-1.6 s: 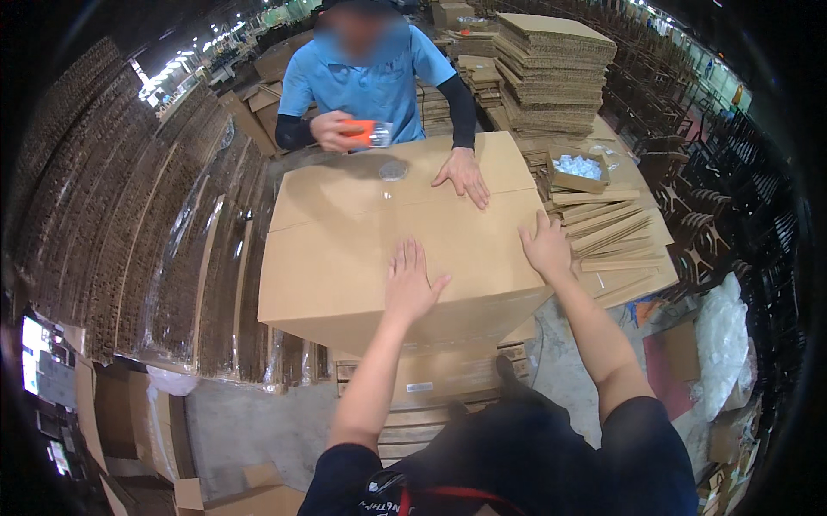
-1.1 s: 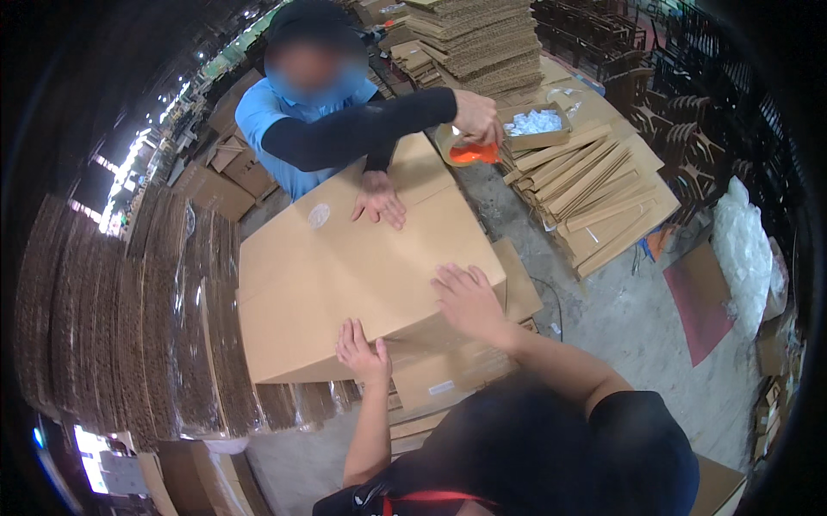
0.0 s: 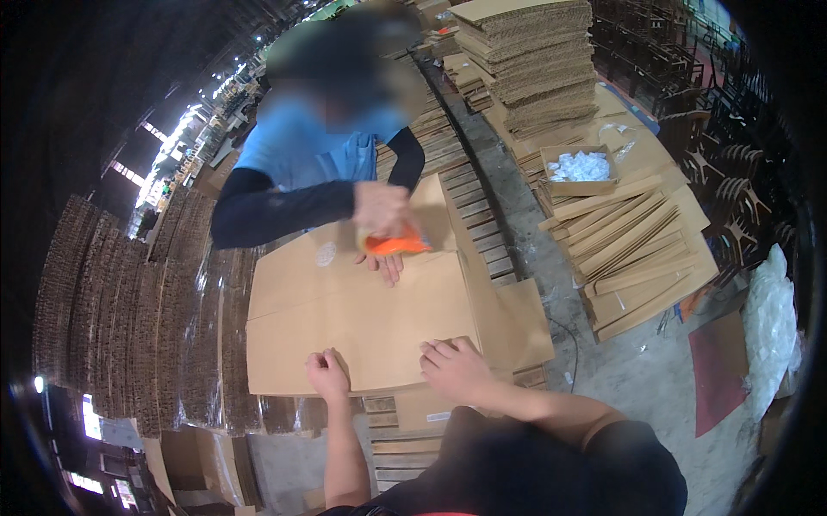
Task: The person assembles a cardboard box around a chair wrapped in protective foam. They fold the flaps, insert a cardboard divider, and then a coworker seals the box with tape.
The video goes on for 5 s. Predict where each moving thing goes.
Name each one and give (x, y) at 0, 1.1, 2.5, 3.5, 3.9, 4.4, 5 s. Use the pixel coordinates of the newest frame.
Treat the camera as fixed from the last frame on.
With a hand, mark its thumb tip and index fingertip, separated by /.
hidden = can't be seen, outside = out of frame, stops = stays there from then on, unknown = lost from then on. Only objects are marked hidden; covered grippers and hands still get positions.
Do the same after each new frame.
left hand: (326, 344)/(328, 355) (329, 335)/(330, 341) (326, 322)/(327, 329) (327, 311)/(325, 313) (328, 309)/(328, 312) (328, 303)/(328, 307) (327, 296)/(327, 300)
right hand: (427, 372)/(427, 360) (428, 354)/(425, 339) (427, 336)/(423, 323) (426, 322)/(420, 307) (425, 319)/(420, 305) (425, 312)/(420, 298) (421, 303)/(416, 290)

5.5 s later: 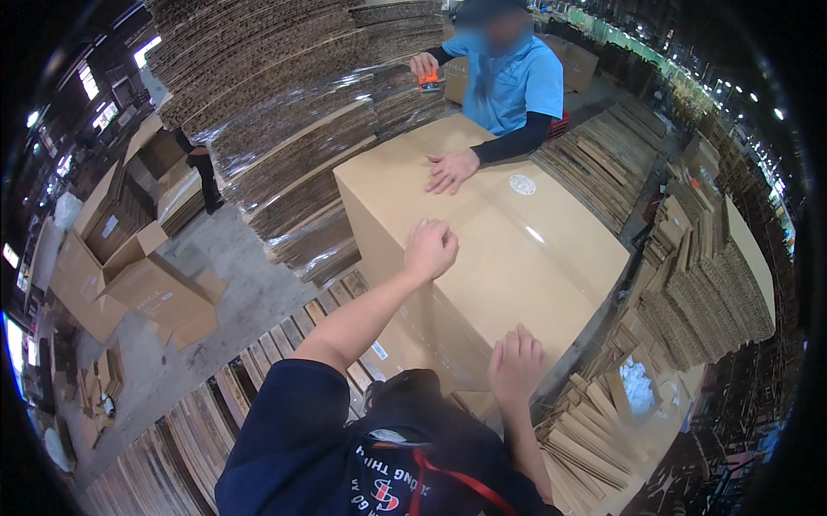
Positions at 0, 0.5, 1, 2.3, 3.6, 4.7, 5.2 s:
left hand: (453, 234)/(447, 239) (457, 231)/(450, 236) (462, 228)/(453, 234) (478, 232)/(472, 235) (477, 227)/(477, 220) (481, 221)/(479, 212) (488, 223)/(486, 215)
right hand: (500, 345)/(510, 334) (503, 339)/(513, 329) (507, 335)/(517, 325) (532, 321)/(535, 314) (554, 298)/(567, 292) (560, 290)/(570, 285) (563, 293)/(572, 285)

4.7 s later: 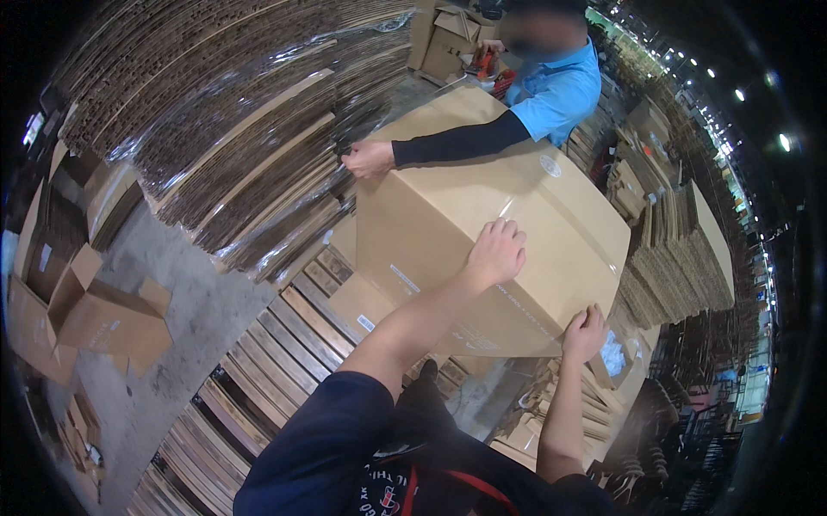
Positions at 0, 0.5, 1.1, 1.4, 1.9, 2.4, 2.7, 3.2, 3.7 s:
left hand: (523, 250)/(521, 240) (527, 250)/(524, 240) (537, 243)/(533, 235) (537, 242)/(533, 235) (542, 242)/(538, 232) (540, 236)/(538, 227) (544, 234)/(539, 225) (546, 228)/(543, 220) (548, 224)/(547, 213)
right hand: (586, 309)/(592, 303) (587, 311)/(594, 303) (595, 305)/(602, 299) (596, 304)/(602, 298) (598, 300)/(604, 296) (600, 296)/(605, 291) (602, 293)/(606, 289) (605, 289)/(606, 291) (607, 286)/(608, 285)

